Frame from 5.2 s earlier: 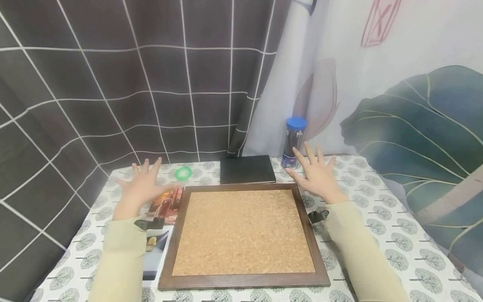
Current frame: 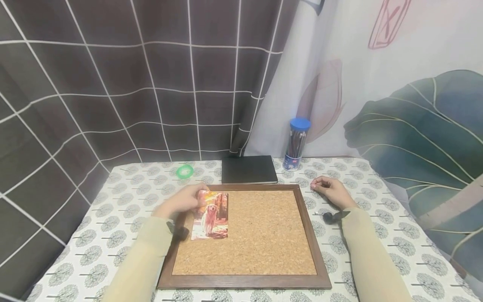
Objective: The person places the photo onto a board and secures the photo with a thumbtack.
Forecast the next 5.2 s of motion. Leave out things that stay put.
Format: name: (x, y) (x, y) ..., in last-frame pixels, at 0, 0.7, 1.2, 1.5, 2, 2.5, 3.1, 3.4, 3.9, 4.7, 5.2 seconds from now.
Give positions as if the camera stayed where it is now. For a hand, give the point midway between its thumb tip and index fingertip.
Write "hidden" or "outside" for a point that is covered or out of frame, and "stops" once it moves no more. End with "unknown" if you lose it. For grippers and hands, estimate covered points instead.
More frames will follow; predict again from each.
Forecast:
small thumbtack: (312, 188) (311, 183) (288, 178) (264, 175) (215, 186) (214, 196) stops
right hand: (315, 186) (314, 182) (290, 178) (266, 175) (218, 186) (216, 197) stops

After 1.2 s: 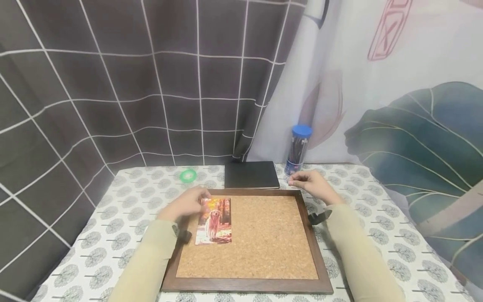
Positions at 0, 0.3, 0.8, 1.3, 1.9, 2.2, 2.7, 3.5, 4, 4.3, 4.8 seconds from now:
small thumbtack: (290, 183) (266, 180) (219, 189) (217, 200) stops
right hand: (292, 183) (269, 179) (222, 190) (219, 201) stops

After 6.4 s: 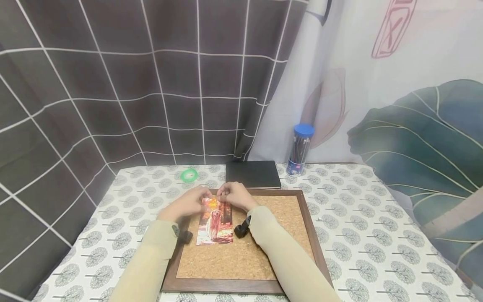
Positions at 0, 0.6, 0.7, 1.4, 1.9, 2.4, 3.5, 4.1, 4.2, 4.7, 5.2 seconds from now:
orange dog photo: (215, 221) (217, 221) (217, 221) (217, 221) (228, 225) stops
white photo with yellow figure: hidden hidden hidden hidden (155, 256) (151, 255) hidden (253, 217) stops
left hand: (213, 206) (213, 205) (213, 205) (214, 205) (190, 197) (155, 239) unknown
right hand: (220, 199) (220, 199) (220, 199) (221, 199) (222, 198) (223, 199) (242, 179) (248, 174) (247, 174) (258, 183) (318, 203)

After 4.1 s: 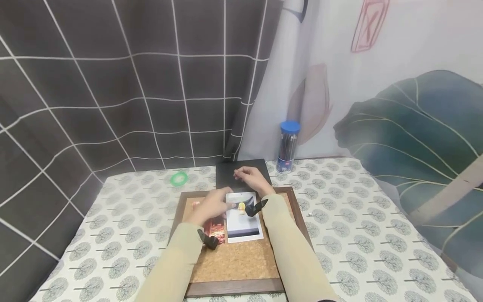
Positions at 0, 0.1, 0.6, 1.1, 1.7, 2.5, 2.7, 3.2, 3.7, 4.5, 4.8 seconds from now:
small thumbtack: (309, 216) (309, 216) (309, 216) (309, 216) (309, 215) (308, 208) (308, 206) (308, 205) (307, 204) (305, 204) (303, 205)
right hand: (237, 174) (236, 174) (248, 182) (308, 199) (311, 212) (314, 210) (314, 205) (313, 204) (311, 203) stops

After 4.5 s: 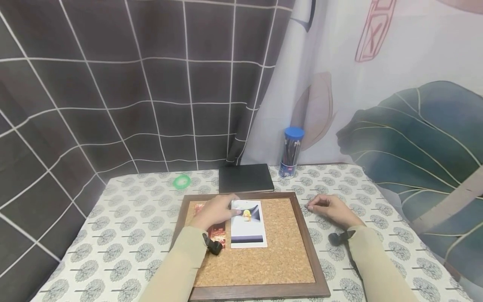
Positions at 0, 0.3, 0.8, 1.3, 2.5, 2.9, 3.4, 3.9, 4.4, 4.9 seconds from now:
small thumbtack: (308, 209) (306, 210) (307, 210) (307, 211) (291, 205) (252, 199) (247, 205) stops
right hand: (313, 209) (311, 210) (311, 209) (310, 210) (293, 203) (256, 201) (250, 205) stops

